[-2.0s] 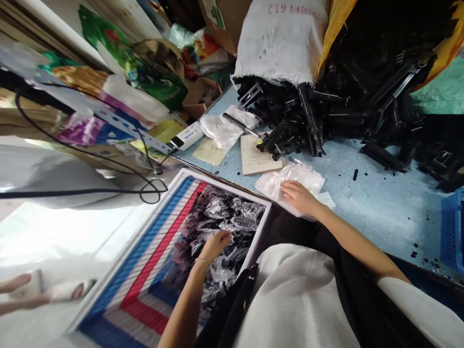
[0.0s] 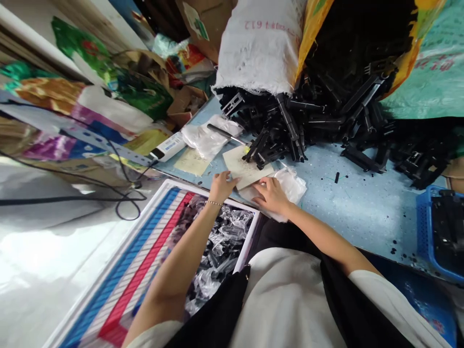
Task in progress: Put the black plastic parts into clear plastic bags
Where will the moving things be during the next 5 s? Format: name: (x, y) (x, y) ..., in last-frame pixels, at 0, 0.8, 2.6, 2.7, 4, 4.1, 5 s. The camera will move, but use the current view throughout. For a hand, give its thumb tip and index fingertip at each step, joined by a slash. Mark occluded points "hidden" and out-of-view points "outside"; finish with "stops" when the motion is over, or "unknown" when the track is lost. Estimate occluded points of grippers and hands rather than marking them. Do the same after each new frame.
stack of clear plastic bags: (279, 190) (296, 188) stops
black plastic part: hidden (340, 187) hidden hidden (322, 191) (326, 191) (329, 209)
black plastic part: hidden (388, 160) (388, 160) (388, 160) (339, 202) (344, 213) (344, 213)
left hand: (241, 179)/(233, 173) (345, 185)/(343, 179) unknown
right hand: (252, 199)/(252, 188) (347, 193)/(336, 197) (326, 209)/(325, 225) (328, 201)/(326, 216) (327, 205)/(331, 212) (322, 214)/(330, 222) (364, 151)/(358, 148)

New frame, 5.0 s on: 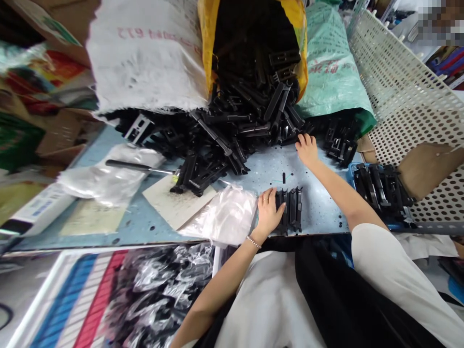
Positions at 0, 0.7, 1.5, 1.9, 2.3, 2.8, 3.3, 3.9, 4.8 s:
black plastic part: (282, 211) (282, 210) (279, 204) (302, 209) stops
black plastic part: (294, 210) (294, 210) (291, 201) (310, 209) stops
black plastic part: (296, 138) (289, 167) (259, 198) (272, 209) (293, 213) stops
black plastic part: hidden hidden hidden (300, 145) (294, 164) (283, 200) (277, 206) (270, 212) (273, 212)
black plastic part: hidden hidden hidden hidden hidden hidden hidden (337, 153) (274, 199)
left hand: (282, 203)/(276, 189) (275, 190)/(269, 180) (262, 188)/(266, 188) (266, 198)/(265, 189) (270, 193)/(268, 184) (291, 196)/(285, 195) unknown
right hand: (299, 147)/(295, 145) (295, 177)/(296, 177) (270, 222)/(275, 214) (292, 153)/(294, 150) unknown

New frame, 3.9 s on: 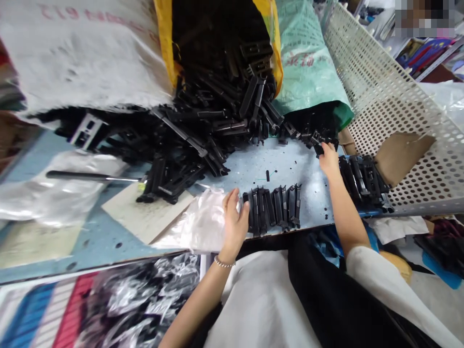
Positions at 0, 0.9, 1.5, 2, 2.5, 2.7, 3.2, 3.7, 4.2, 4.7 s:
black plastic part: (283, 207) (283, 207) (281, 205) (293, 203) stops
black plastic part: (294, 206) (294, 206) (293, 200) (307, 196) stops
black plastic part: (254, 212) (255, 212) (255, 213) (255, 213) (255, 213) (255, 213) (255, 213) (255, 213) (255, 213) (246, 218)
black plastic part: (319, 146) (256, 198) (233, 214) (248, 251) (243, 199) (227, 209) (229, 198) (246, 231) (148, 323) hidden
clear plastic bag: hidden hidden hidden hidden (216, 216) (212, 221) (213, 221) (220, 220) (149, 302) hidden
left hand: (247, 202)/(241, 189) (256, 185)/(260, 192) (236, 203)/(242, 206) (251, 223)/(261, 238) (214, 223)/(216, 224) (208, 219)/(207, 224) (202, 228)/(210, 223) (221, 237)/(229, 218) (162, 330)/(169, 307) unknown
right hand: (320, 155)/(318, 145) (263, 166)/(263, 183) (279, 212)/(274, 202) (269, 232)/(258, 226) (244, 221)/(246, 216) (233, 230)/(231, 225) (234, 215)/(244, 214) (254, 228)/(247, 240) (254, 221)/(239, 222) (267, 198)/(257, 197)

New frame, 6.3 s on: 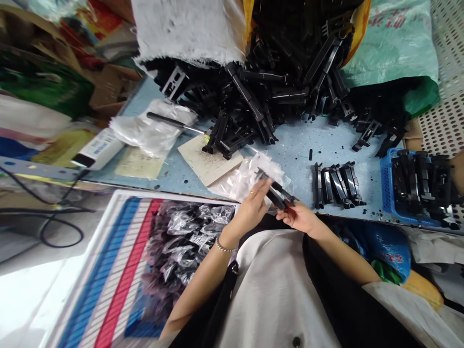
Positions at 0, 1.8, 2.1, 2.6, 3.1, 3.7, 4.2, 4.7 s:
black plastic part: (343, 185) (343, 185) (343, 185) (343, 185) (343, 185) (343, 185) (338, 179) (312, 182)
black plastic part: (323, 185) (323, 185) (323, 185) (323, 185) (343, 177) (325, 183) (217, 235) hidden
clear plastic bag: hidden (262, 181) (269, 182) (293, 169) (305, 164) (312, 159) (225, 222) hidden
left hand: (261, 201)/(272, 180) (240, 233)/(235, 239) (272, 173)/(271, 175) (273, 171)/(271, 170) (291, 173)/(292, 163) (300, 184)/(314, 170) (215, 230)/(218, 220) (206, 234)/(202, 238)
right hand: (281, 201)/(279, 205) (270, 174)/(277, 179) (278, 167)/(280, 168) (317, 161)/(314, 164) (334, 189)/(328, 191) (318, 188)/(314, 189) (331, 185)/(330, 178) (313, 191)/(308, 189)

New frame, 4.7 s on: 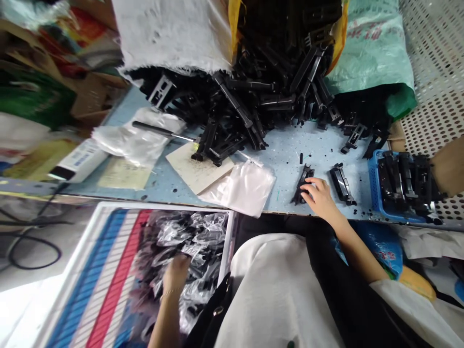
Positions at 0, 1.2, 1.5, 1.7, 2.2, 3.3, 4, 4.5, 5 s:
black plastic part: (302, 185) (288, 170) (282, 169) (282, 169) (284, 200) hidden hidden hidden hidden
clear plastic bag: hidden hidden hidden hidden hidden (288, 176) (284, 180) (285, 174) (299, 172)
left hand: (197, 243)/(192, 248) (252, 192)/(258, 188) (260, 190)/(256, 187) (254, 191)/(258, 191) (249, 189)/(257, 174) unknown
right hand: (304, 193)/(300, 192) (288, 179)/(285, 184) (284, 176)/(282, 181) (283, 179)/(282, 181) (287, 203)/(286, 209) (278, 189)/(282, 178) (296, 175)/(288, 175) (287, 175)/(286, 173) (312, 167)/(312, 172)

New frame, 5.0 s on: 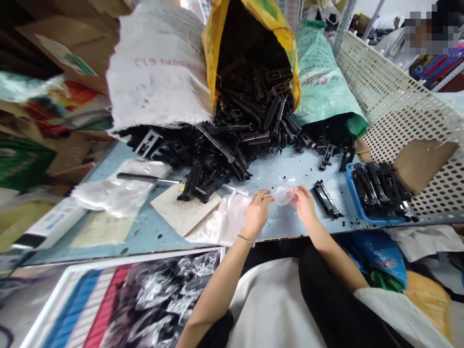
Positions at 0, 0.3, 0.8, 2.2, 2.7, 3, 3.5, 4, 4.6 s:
clear plastic bag: (283, 195) (291, 195) (298, 193) hidden hidden hidden hidden hidden hidden
left hand: (264, 201)/(271, 199) (271, 199)/(277, 190) (297, 202)/(301, 183) unknown
right hand: (294, 188)/(295, 193) (314, 193)/(321, 183) (323, 198)/(330, 179) (266, 219)/(263, 216) (310, 163)/(312, 154) (317, 159)/(323, 146) (316, 167)/(317, 164) (318, 168)/(317, 164) (316, 174)/(312, 169)

